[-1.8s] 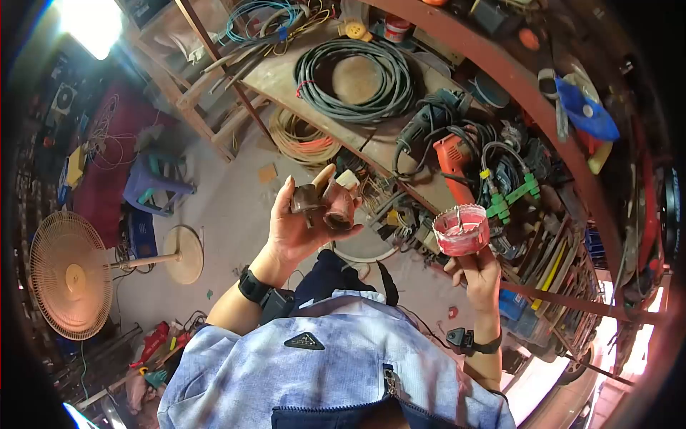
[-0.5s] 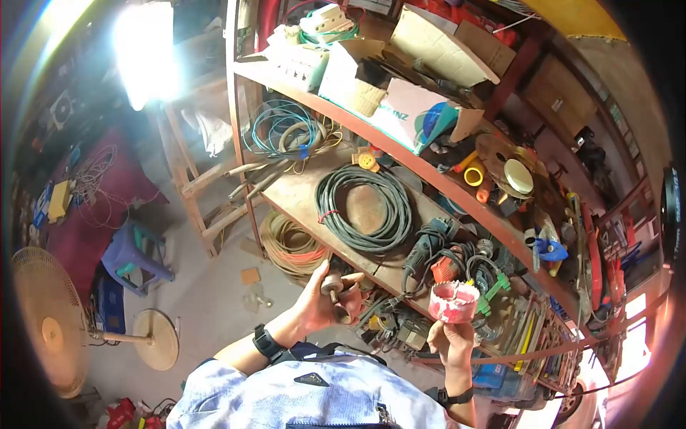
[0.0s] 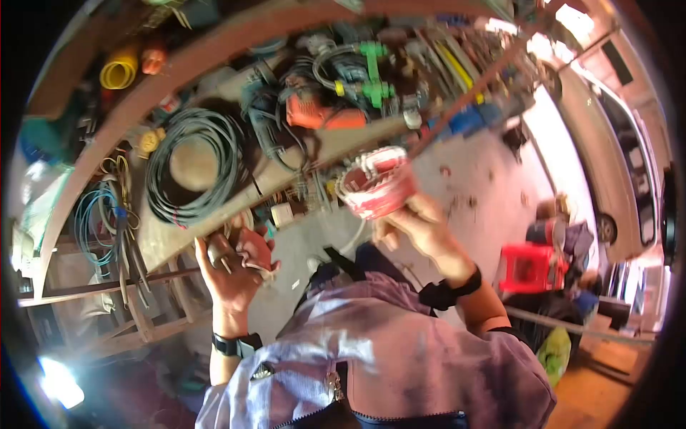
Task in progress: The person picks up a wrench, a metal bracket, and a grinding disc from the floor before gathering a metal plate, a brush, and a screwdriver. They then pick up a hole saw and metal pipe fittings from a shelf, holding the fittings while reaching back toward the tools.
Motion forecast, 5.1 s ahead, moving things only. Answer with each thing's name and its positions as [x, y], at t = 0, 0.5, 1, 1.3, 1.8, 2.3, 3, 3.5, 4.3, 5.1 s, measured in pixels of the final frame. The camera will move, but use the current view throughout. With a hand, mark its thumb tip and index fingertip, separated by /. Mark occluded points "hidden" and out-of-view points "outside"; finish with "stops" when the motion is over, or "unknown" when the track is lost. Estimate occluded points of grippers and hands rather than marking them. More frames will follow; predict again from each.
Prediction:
red hole saw: [376, 183] [555, 245] [556, 249] [535, 252] [536, 249] [535, 245] [360, 230] [282, 221] [367, 208] [409, 211]
dark metal cylindrical fitting: [220, 251] [307, 251] [390, 295] [393, 295] [393, 300] [370, 303] [219, 289] [188, 285] [225, 248] [255, 265]
reddish pipe fitting: [255, 251] [337, 253] [416, 292] [418, 288] [417, 291] [403, 294] [239, 279] [206, 273] [255, 246] [286, 260]
left hand: [201, 239]/[240, 219] [286, 237]/[328, 224] [375, 283]/[406, 260] [378, 285]/[411, 259] [379, 290]/[409, 263] [349, 294]/[391, 263] [196, 285]/[220, 256] [167, 281]/[195, 253] [204, 234]/[239, 215] [229, 253]/[266, 227]
right hand: [397, 207]/[386, 210] [542, 261]/[540, 254] [549, 262]/[545, 259] [531, 266]/[529, 261] [527, 262]/[526, 258] [530, 260]/[524, 256] [376, 250]/[380, 253] [302, 237]/[302, 238] [385, 229]/[387, 238] [416, 235]/[418, 245]

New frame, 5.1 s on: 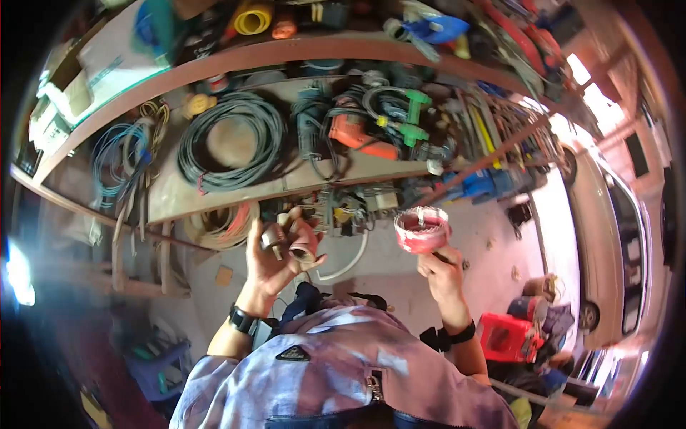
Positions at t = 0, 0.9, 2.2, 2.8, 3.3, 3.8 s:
red hole saw: [422, 230] [400, 146] [378, 76] [339, 70] [352, 75] [408, 62]
dark metal cylindrical fitting: [273, 238] [218, 223] [289, 290] [310, 301] [310, 281] [315, 287]
reddish pipe fitting: [303, 242] [244, 222] [307, 272] [323, 282] [324, 263] [329, 271]
left hand: [254, 218]/[296, 209] [199, 210]/[233, 193] [269, 293]/[282, 261] [292, 306]/[301, 275] [291, 285]/[302, 256] [297, 290]/[308, 262]
right hand: [423, 252]/[423, 261] [398, 166]/[392, 162] [387, 88]/[386, 90] [346, 78]/[345, 79] [363, 78]/[364, 81] [421, 69]/[417, 71]

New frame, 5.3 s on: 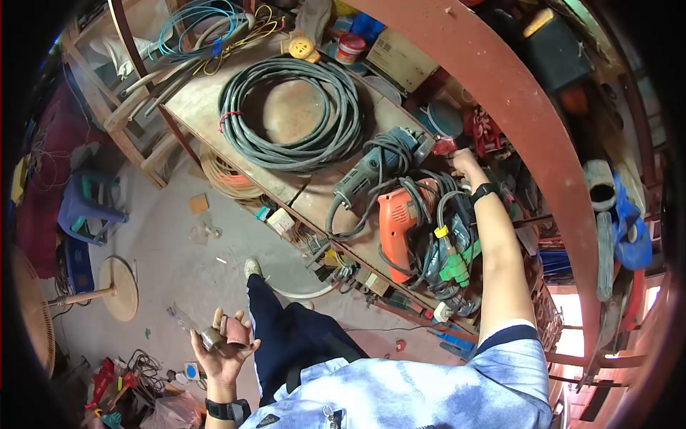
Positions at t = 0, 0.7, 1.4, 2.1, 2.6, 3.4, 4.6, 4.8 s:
red hole saw: [445, 147] [444, 152] [451, 162] [438, 152] [442, 161] stops
dark metal cylindrical fitting: [212, 339] [211, 332] [209, 328] [207, 323] [236, 279] [324, 243] [475, 352] [507, 313]
reddish pipe fitting: [237, 332] [237, 327] [236, 323] [234, 319] [267, 287] [278, 262] [259, 271] [292, 297]
right hand: [448, 159]/[448, 159] [457, 166]/[457, 165] [460, 173]/[465, 156] [456, 159]/[448, 154] [422, 256]/[419, 242] [308, 262]/[336, 229] [468, 350]/[484, 347] [501, 315]/[515, 310]

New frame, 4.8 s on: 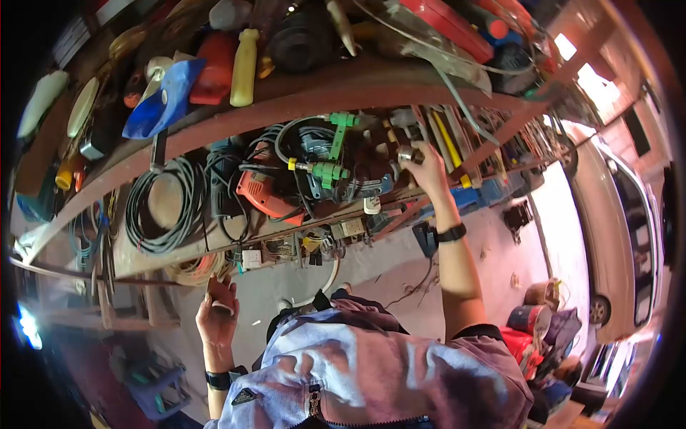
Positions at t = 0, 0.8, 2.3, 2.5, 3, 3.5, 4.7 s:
dark metal cylindrical fitting: [409, 156] [380, 135] hidden hidden hidden hidden hidden
reddish pipe fitting: [221, 298] [258, 295] [292, 238] [281, 229] [272, 235] [273, 241] hidden
left hand: [208, 297]/[214, 275] [267, 297]/[250, 279] [307, 321]/[309, 318] [306, 321]/[308, 318] [302, 317]/[305, 314] [293, 325]/[297, 321] [248, 354]/[250, 352]
right hand: [406, 163]/[415, 146] [389, 134]/[383, 122] [292, 240]/[296, 240] [281, 233]/[286, 226] [273, 237]/[270, 231] [275, 240]/[271, 238] [282, 313]/[281, 310]

